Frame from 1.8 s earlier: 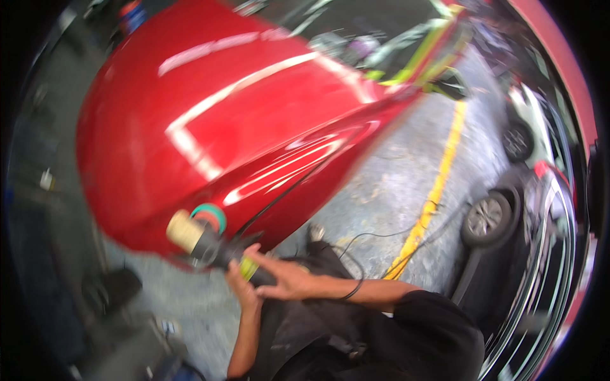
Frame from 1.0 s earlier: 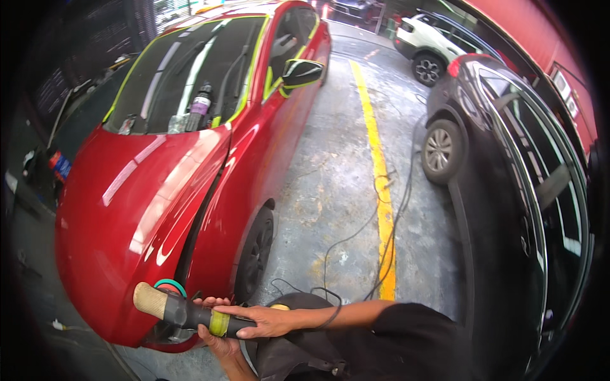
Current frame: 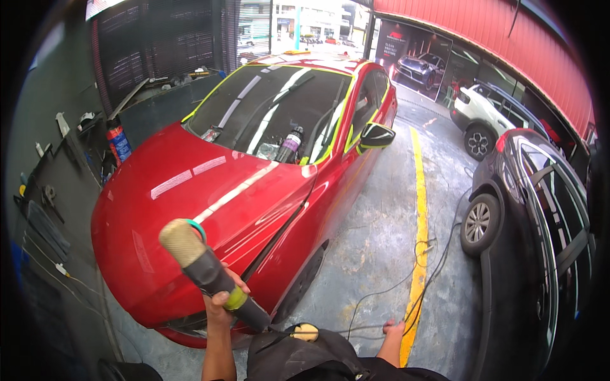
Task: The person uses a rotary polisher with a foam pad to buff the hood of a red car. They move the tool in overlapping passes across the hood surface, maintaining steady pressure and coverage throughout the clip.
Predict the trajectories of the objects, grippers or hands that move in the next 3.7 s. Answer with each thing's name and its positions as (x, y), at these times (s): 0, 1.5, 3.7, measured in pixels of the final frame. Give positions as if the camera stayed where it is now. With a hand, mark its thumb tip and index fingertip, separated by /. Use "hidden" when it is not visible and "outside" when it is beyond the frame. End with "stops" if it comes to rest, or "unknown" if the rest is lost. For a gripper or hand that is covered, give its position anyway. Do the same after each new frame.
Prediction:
rotary polisher with green foam pad: (210, 272) (241, 185) (339, 154)
left hand: (224, 293)/(221, 262) (251, 210)/(247, 188) (354, 168)/(347, 159)
right hand: (402, 321)/(393, 320) (446, 302)/(446, 297) unknown

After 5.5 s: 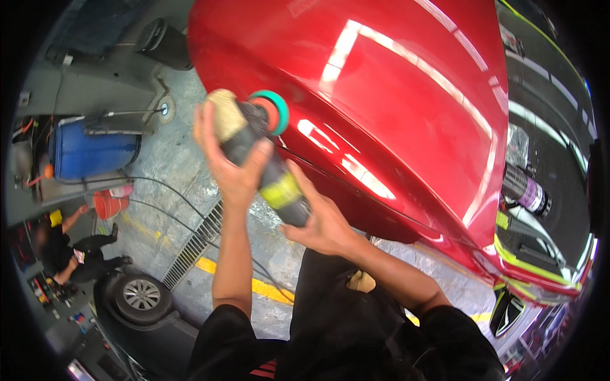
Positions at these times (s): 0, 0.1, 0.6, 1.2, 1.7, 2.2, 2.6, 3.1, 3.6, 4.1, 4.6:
rotary polisher with green foam pad: (255, 154) (247, 140) (369, 220) (445, 269) (379, 214) (434, 260) (448, 273) (441, 271) (432, 264) (417, 248) (382, 221)
left hand: (273, 153)/(217, 110) (253, 121)/(207, 83) (385, 217)/(362, 167) (464, 282)/(458, 269) (395, 214)/(347, 181) (455, 273)/(444, 260) (465, 283)/(467, 280) (461, 281)/(466, 279) (446, 267)/(456, 247) (424, 243)/(430, 205) (381, 189)/(379, 137)
right hand: (290, 235)/(298, 167) (271, 220)/(281, 151) (368, 290)/(386, 231) (436, 305)/(451, 275) (387, 262)/(398, 217) (427, 296)/(441, 261) (432, 296)/(447, 265) (428, 295)/(441, 264) (425, 312)/(430, 269) (415, 311)/(416, 259) (383, 284)/(388, 219)

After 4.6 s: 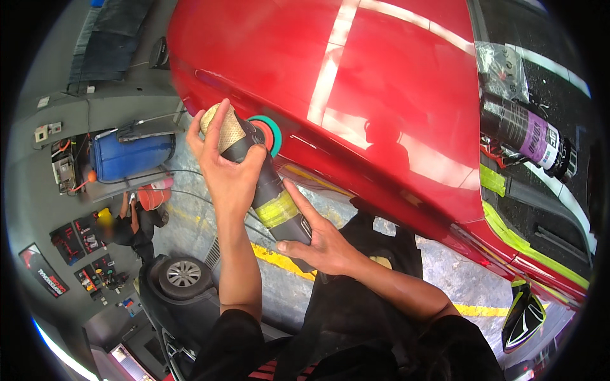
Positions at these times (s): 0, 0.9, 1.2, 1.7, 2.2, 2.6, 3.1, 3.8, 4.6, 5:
rotary polisher with green foam pad: (258, 176) (301, 201) (248, 174) (201, 129) (230, 136) (180, 101) (250, 153) (419, 250) (314, 202) (250, 153)
left hand: (254, 146)/(228, 101) (300, 185)/(263, 141) (247, 166)/(209, 133) (202, 111)/(181, 81) (227, 133)/(191, 103) (173, 94)/(152, 77) (246, 150)/(199, 118) (439, 274)/(433, 264) (328, 210)/(259, 171) (241, 150)/(196, 119)
right hand: (280, 247)/(289, 177) (328, 273)/(334, 209) (287, 243)/(284, 181) (222, 193)/(231, 134) (268, 213)/(267, 151) (206, 153)/(201, 101) (289, 226)/(290, 164) (410, 283)/(433, 249) (351, 253)/(353, 202) (297, 218)/(289, 157)

